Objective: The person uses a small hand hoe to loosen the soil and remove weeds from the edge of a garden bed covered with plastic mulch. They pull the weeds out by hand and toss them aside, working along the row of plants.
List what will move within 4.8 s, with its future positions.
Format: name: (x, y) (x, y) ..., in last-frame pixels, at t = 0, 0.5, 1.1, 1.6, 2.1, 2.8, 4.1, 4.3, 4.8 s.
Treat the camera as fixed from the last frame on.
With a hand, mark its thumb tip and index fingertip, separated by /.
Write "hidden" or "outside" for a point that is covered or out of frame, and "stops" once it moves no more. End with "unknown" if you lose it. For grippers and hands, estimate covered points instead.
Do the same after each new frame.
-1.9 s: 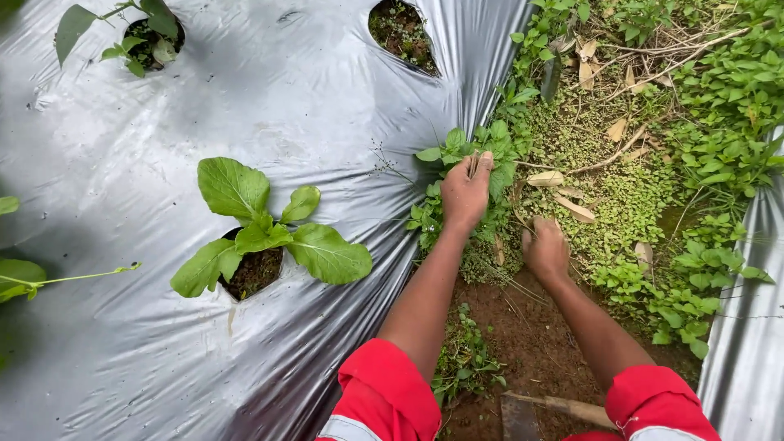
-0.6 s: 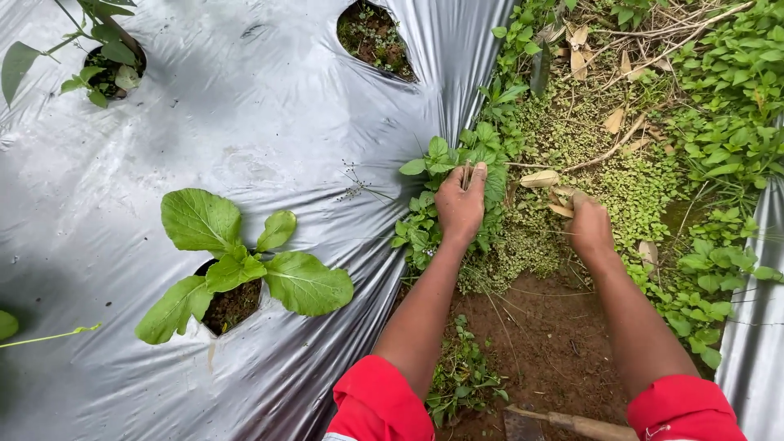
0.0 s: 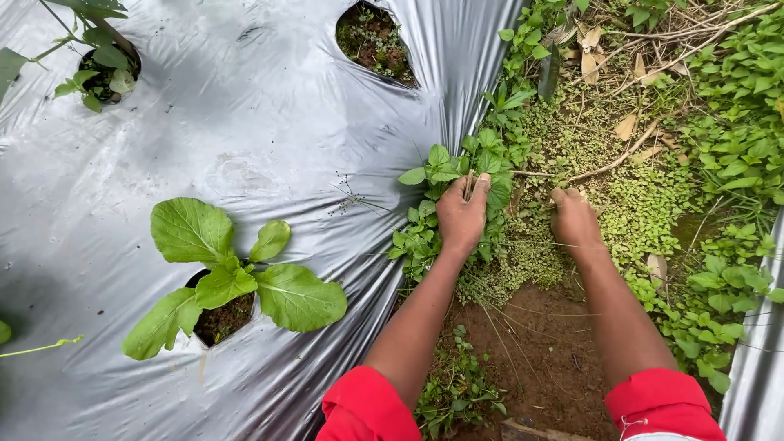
long dry branch with root end: (616, 162) (616, 162) (616, 162) (616, 162) (616, 162) (631, 177) (605, 260) (589, 271) (619, 282)
broad dry tan leaf: (568, 192) (572, 195) (576, 197) (461, 360) (473, 320) stops
narrow dry tan leaf: hidden hidden (567, 216) (517, 291) (463, 370) stops
small bunch of dry twigs: (469, 185) (468, 187) (557, 228) (513, 336) (480, 417) stops
left hand: (487, 181)/(489, 199) (486, 182)/(486, 199) (557, 242)/(560, 240) outside (457, 407)/(472, 392) (474, 392)/(474, 336) (473, 155)/(518, 177) (538, 137)/(564, 179) (748, 211)/(742, 240)
right hand: (557, 215)/(551, 205) (548, 194)/(545, 189) (571, 222)/(570, 216) (468, 422)/(457, 403) (548, 251)/(547, 233) (537, 192)/(534, 206) outside/(768, 403) (753, 365)/(691, 401) (640, 331)/(606, 341)

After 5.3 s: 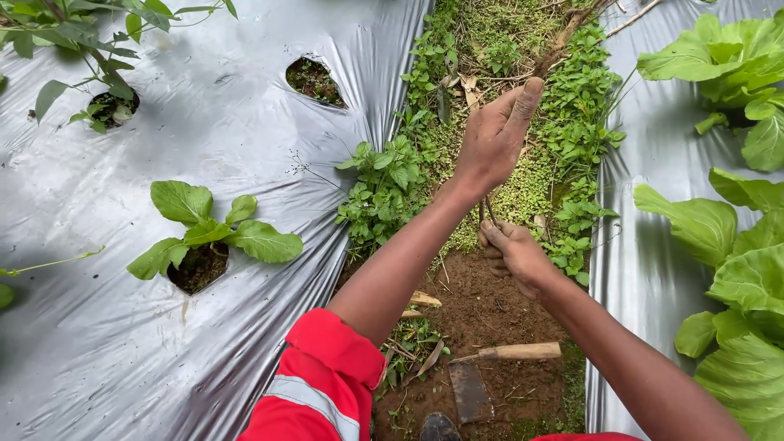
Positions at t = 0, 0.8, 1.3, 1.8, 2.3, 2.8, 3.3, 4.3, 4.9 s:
long dry branch with root end: (488, 203) (517, 186) (496, 174) (480, 203) (496, 204) (503, 206) (500, 208) (507, 147) (512, 201)
left hand: (530, 96)/(543, 91) (508, 75)/(528, 121) (482, 69)/(516, 98) (453, 98)/(475, 130) (495, 95)/(506, 136) (493, 109)/(496, 153) (469, 113)/(487, 153) (524, 134)/(511, 165) (546, 211)/(517, 218)
right hand: (485, 224)/(486, 245) (522, 201)/(502, 212) (505, 205)/(491, 217) (488, 215)/(478, 230) (495, 203)/(487, 228) (498, 211)/(492, 219) (496, 215)/(489, 220) (512, 205)/(507, 216) (519, 220)/(523, 209)

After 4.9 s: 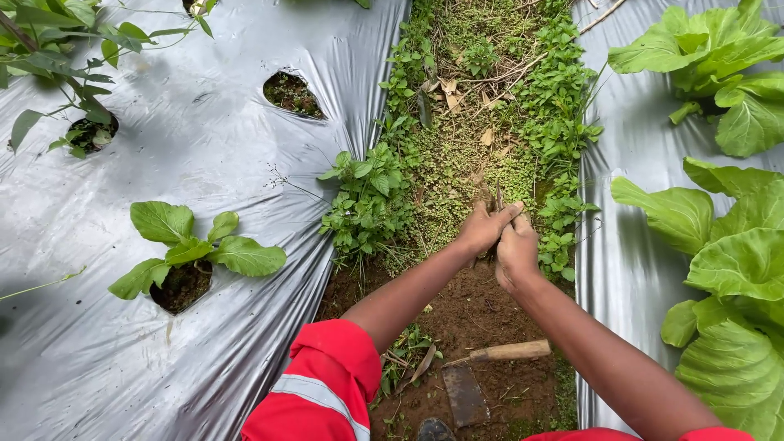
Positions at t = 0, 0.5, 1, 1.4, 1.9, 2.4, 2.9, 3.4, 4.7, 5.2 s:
long dry branch with root end: (495, 200) (457, 230) (395, 354) (374, 330) stops
left hand: (526, 207)/(501, 216) (470, 242)/(449, 256) (393, 354)/(395, 327) (391, 379)/(405, 316) (385, 376)/(405, 323) (386, 374)/(407, 322) (387, 377)/(408, 323) (385, 378)/(410, 319) (393, 365)/(400, 310) (395, 363)/(399, 309)
right hand: (503, 218)/(507, 206) (484, 241)/(479, 227) (478, 339)/(490, 336) (478, 236)/(488, 218) (480, 234)/(482, 242) (423, 243)/(440, 252) (406, 266)/(426, 269) (439, 245)/(406, 236) (422, 250)/(399, 244) (415, 274)/(407, 274)

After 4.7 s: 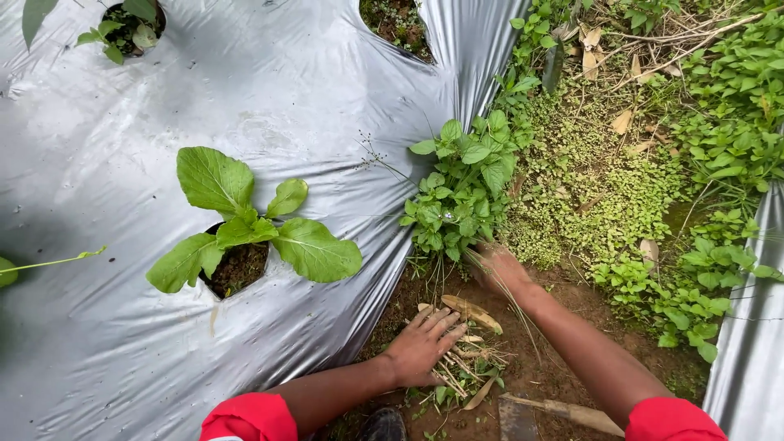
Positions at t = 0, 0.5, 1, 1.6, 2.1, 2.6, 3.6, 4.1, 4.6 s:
small broadleaf weed sprig: (450, 223) (450, 223) (450, 223) (450, 223) (450, 223) (450, 223) (450, 223) (470, 226) (523, 317)
left hand: (450, 388)/(467, 324) (454, 388)/(467, 324) (451, 381)/(472, 322) (452, 383)/(475, 329) (431, 379)/(481, 333) (416, 292)/(418, 278) (410, 209)/(406, 193) (412, 209)/(406, 195) (418, 215)/(411, 205)
right hand: (502, 251)/(474, 236) (494, 285)/(483, 281) (516, 210)/(515, 197) (485, 353)/(466, 330) (521, 347)/(521, 329) (547, 269)/(536, 265) (441, 223)/(469, 226) (466, 222)/(457, 224) (502, 294)/(472, 304)

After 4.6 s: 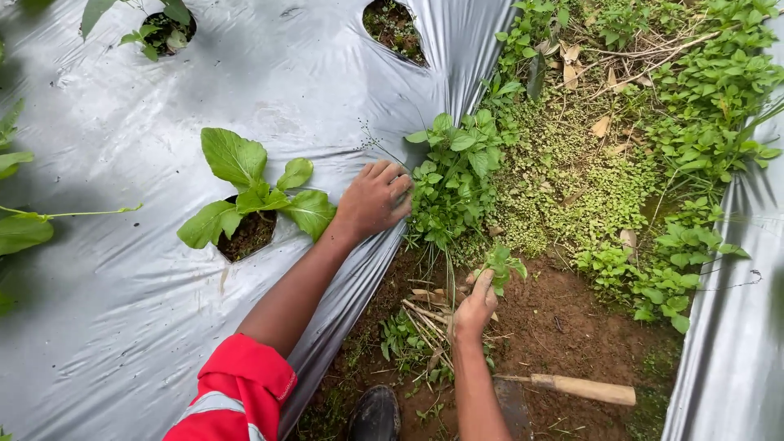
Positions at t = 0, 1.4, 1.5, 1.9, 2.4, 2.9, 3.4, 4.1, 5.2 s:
small broadleaf weed sprig: (500, 266) (392, 177) (394, 177) (398, 182) (400, 193) (418, 244) (351, 176) (370, 176) (397, 193)
thin grass tuft: (436, 255) (436, 255) (437, 241) (435, 245) (476, 278) (437, 244) (373, 203) (390, 193) (400, 204)
left hand: (413, 199)/(406, 189) (400, 184)/(396, 185) (399, 185)/(395, 186) (399, 188)/(393, 187) (404, 186)/(395, 186) (446, 232)/(443, 220) (379, 189)/(388, 192) (397, 180)/(394, 186) (407, 184)/(402, 188)
right hand: (490, 271)/(463, 283) (434, 216)/(446, 225) (434, 216)/(435, 232) (437, 222)/(434, 227) (476, 278)/(459, 293) (447, 261)/(434, 255) (442, 202)/(468, 205) (470, 216)/(507, 213) (429, 229)/(428, 239)

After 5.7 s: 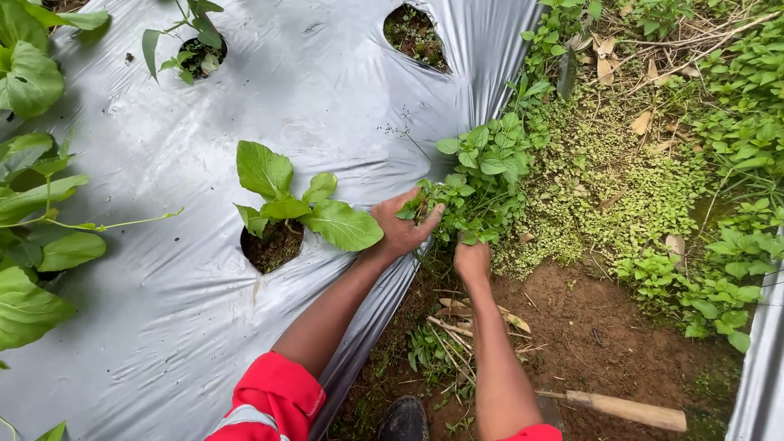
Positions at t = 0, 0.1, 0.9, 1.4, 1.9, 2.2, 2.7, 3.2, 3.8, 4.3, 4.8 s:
small broadleaf weed sprig: (419, 203) (418, 204) (420, 204) (423, 205) (421, 202) (420, 203) (419, 203) (423, 205) (419, 208) (474, 318) (484, 346)
thin grass tuft: (424, 212) (424, 212) (423, 213) (424, 213) (424, 211) (425, 212) (422, 209) (425, 210) (422, 216) (429, 298) (424, 315)
grass clump with soil-covered roots: (472, 239) (473, 239) (482, 238) (482, 238) (475, 242) (496, 252) (690, 292) (597, 261) (546, 275) (500, 311) (487, 324)
left hand: (442, 198)/(430, 197) (443, 203)/(429, 200) (441, 203)/(426, 207) (443, 203)/(424, 207) (442, 205)/(426, 206) (443, 205)/(425, 204) (442, 208)/(425, 207) (440, 208)/(424, 209) (451, 228)/(429, 209) (494, 323)/(489, 299) (487, 388)/(492, 322)
right hand: (456, 238)/(453, 253) (461, 243)/(455, 258) (479, 257)/(494, 251) (462, 247)/(475, 238) (466, 247)/(471, 263) (507, 270)/(500, 280) (636, 294)/(635, 283) (584, 282)/(570, 279) (554, 282)/(543, 297) (487, 343)/(493, 321) (475, 250)/(490, 232)

